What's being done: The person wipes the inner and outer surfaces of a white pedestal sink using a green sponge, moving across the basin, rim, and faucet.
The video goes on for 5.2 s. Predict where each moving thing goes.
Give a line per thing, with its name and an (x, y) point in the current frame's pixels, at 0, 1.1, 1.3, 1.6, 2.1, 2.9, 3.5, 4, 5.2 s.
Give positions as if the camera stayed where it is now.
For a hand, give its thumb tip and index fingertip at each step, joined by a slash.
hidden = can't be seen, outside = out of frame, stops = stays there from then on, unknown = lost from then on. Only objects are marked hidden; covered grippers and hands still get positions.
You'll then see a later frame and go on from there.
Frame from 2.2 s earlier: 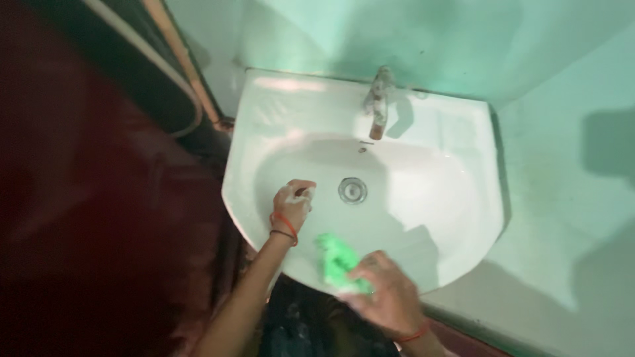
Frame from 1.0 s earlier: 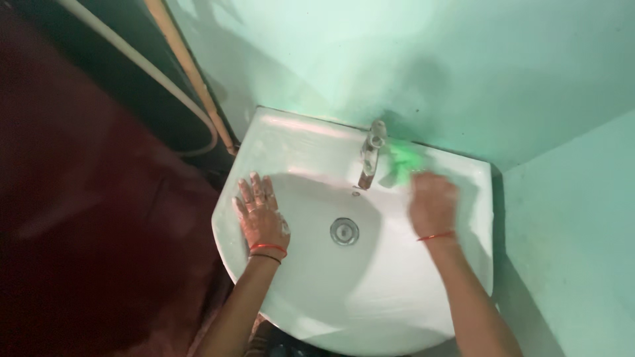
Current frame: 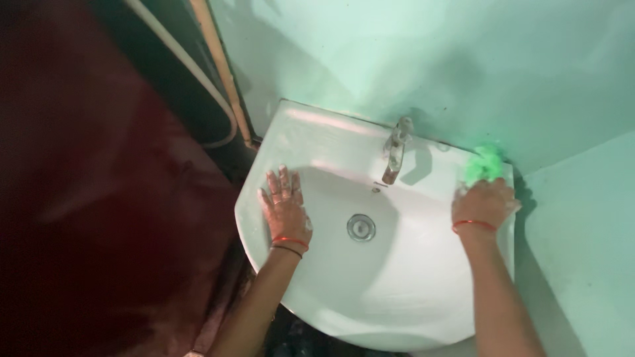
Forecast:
green sponge: (484, 168) (340, 215) (419, 223) (360, 193) (417, 218) (357, 242) (309, 261) (432, 231) (424, 239)
left hand: (302, 211)/(293, 171) (303, 212)/(296, 173) (309, 214)/(300, 176) (316, 198)/(304, 175) (302, 190)/(289, 174) (301, 191)/(291, 177) (301, 191)/(293, 178) (303, 194)/(298, 183) (312, 205)/(311, 207)
right hand: (460, 185)/(481, 182) (349, 245)/(347, 220) (413, 231)/(424, 226) (360, 195)/(372, 189) (406, 219)/(416, 219) (309, 267)/(311, 251) (315, 281)/(320, 278) (426, 245)/(417, 234) (412, 245)/(427, 240)

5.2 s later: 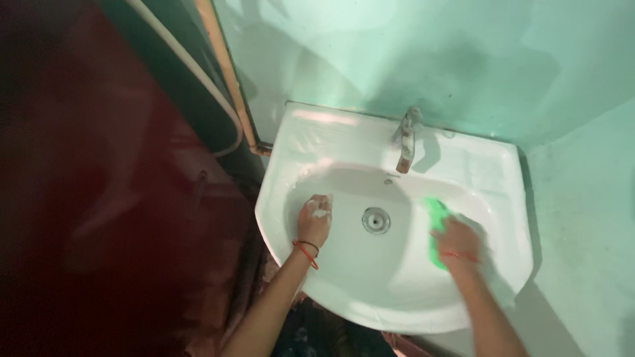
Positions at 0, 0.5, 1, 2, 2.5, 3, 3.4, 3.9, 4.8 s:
green sponge: (437, 227) (370, 274) (338, 182) (379, 129) (386, 134) (296, 140) (308, 112) (303, 118) (288, 154)
left hand: (327, 205)/(326, 207) (368, 271)/(359, 259) (323, 192)/(323, 188) (358, 161)/(359, 146) (367, 164)/(370, 151) (295, 162)/(287, 151) (311, 136)/(302, 133) (311, 146)/(298, 144) (308, 176)/(295, 178)
right hand: (426, 235)/(440, 228) (393, 259)/(389, 247) (398, 259)/(388, 263) (396, 251)/(395, 231) (428, 210)/(461, 169) (446, 179)/(474, 161) (446, 177)/(475, 157) stops

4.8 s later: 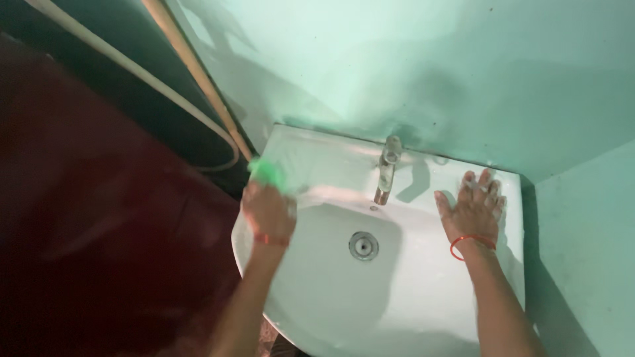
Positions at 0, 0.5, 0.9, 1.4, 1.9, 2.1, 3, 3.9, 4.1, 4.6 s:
green sponge: (267, 175) (284, 122) (240, 201) (309, 132) (286, 146) (349, 150) (313, 147) (356, 169) (372, 191) (443, 189)
left hand: (287, 197)/(275, 199) (304, 153)/(288, 148) (261, 216)/(248, 219) (327, 152)/(314, 147) (301, 174)/(292, 160) (352, 177)/(341, 148) (315, 174)/(302, 144) (364, 202)/(359, 193) (381, 218)/(379, 199) (384, 239)/(391, 213)
right hand: (438, 196)/(472, 175) (438, 194)/(473, 172) (433, 194)/(468, 171) (429, 187)/(465, 163) (430, 188)/(462, 165) (429, 186)/(462, 164) (370, 205)/(397, 174) (404, 205)/(413, 184) (410, 202)/(419, 183) (457, 196)/(457, 179)

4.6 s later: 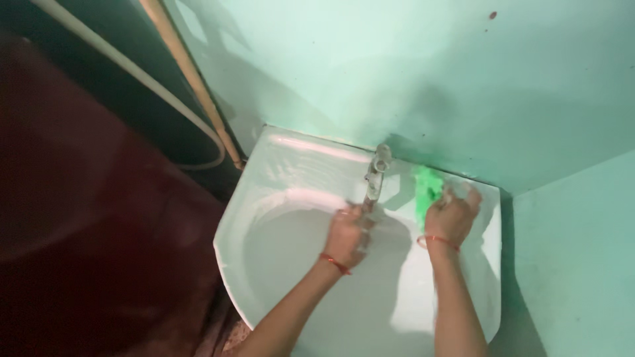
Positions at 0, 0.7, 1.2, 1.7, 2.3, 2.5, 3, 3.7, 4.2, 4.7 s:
green sponge: (428, 193) (478, 192) (462, 182) (384, 186) (370, 215) (449, 229) (385, 214) (435, 183) (473, 215) (467, 261)
left hand: (368, 241)/(376, 215) (356, 209)/(365, 163) (358, 211)/(369, 161) (357, 211)/(366, 164) (354, 203)/(367, 162) (358, 208)/(366, 162) (347, 216)/(365, 164) (322, 215)/(334, 154) (316, 218)/(329, 157) (305, 219)/(323, 171)
right hand: (440, 201)/(442, 185) (468, 211)/(484, 195) (455, 198)/(471, 185) (390, 212)/(397, 199) (382, 233)/(381, 214) (434, 255)/(449, 231) (409, 233)/(404, 216) (451, 206)/(452, 181) (470, 241)/(488, 217) (453, 285)/(483, 264)

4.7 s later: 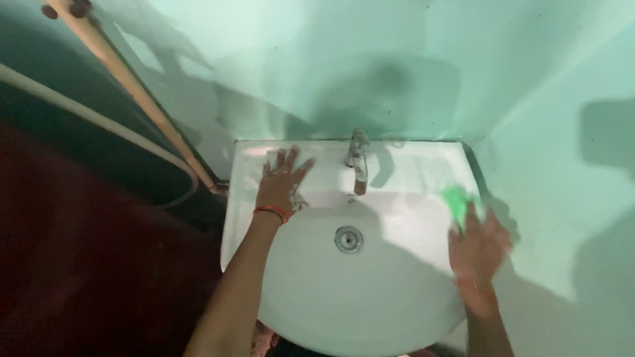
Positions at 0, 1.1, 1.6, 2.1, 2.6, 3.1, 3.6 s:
green sponge: (456, 204) (318, 247) (389, 217) (416, 226) (332, 278) (327, 292) (426, 246)
left hand: (306, 207)/(312, 157) (275, 210)/(279, 168) (278, 214)/(281, 170) (267, 230)/(264, 195) (271, 246)/(255, 209) (278, 263)/(263, 231) (294, 281)/(293, 265)
right hand: (450, 229)/(470, 203) (341, 260)/(334, 249) (394, 222)/(392, 213) (425, 245)/(413, 229) (353, 288)/(348, 263) (338, 307)/(337, 279) (419, 272)/(433, 246)

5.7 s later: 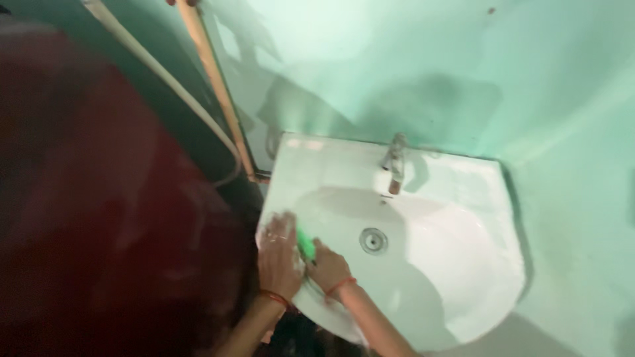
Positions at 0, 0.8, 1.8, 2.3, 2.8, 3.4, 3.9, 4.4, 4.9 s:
green sponge: (307, 246) (399, 286) (413, 275) (298, 256) (425, 277) (411, 247) (433, 246) (436, 152) (468, 181)
left hand: (296, 250)/(293, 218) (278, 228)/(278, 203) (350, 320)/(329, 291) (290, 209)/(260, 189) (368, 308)/(365, 290) (333, 282)/(341, 251) (286, 236)/(292, 207) (299, 199)/(294, 166) (318, 201)/(322, 158)
right hand: (312, 263)/(321, 246) (392, 301)/(401, 275) (395, 311)/(396, 276) (294, 281)/(293, 250) (407, 291)/(400, 270) (409, 260)/(408, 238) (361, 236)/(363, 218) (416, 188)/(432, 175) (465, 199)/(478, 178)

